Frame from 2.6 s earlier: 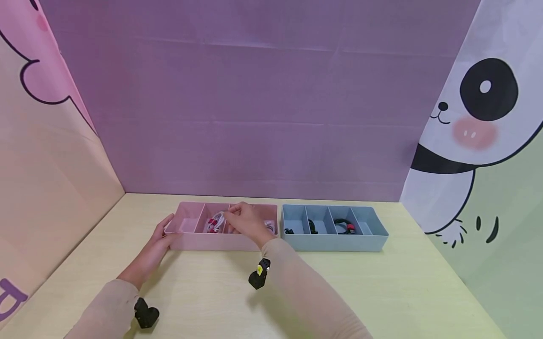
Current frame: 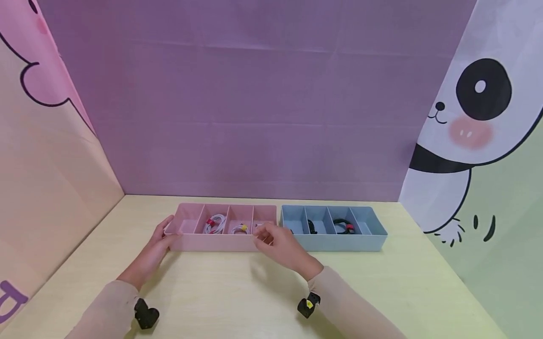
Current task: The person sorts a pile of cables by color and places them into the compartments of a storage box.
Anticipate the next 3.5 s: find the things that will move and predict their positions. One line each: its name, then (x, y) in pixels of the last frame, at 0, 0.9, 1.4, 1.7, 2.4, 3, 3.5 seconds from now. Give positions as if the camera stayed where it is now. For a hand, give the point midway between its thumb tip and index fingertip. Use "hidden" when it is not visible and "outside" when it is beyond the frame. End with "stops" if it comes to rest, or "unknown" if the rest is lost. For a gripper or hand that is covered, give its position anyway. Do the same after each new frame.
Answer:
right hand: (248, 237) (278, 238) (290, 242) (299, 243) (316, 245) (322, 239) (333, 232)

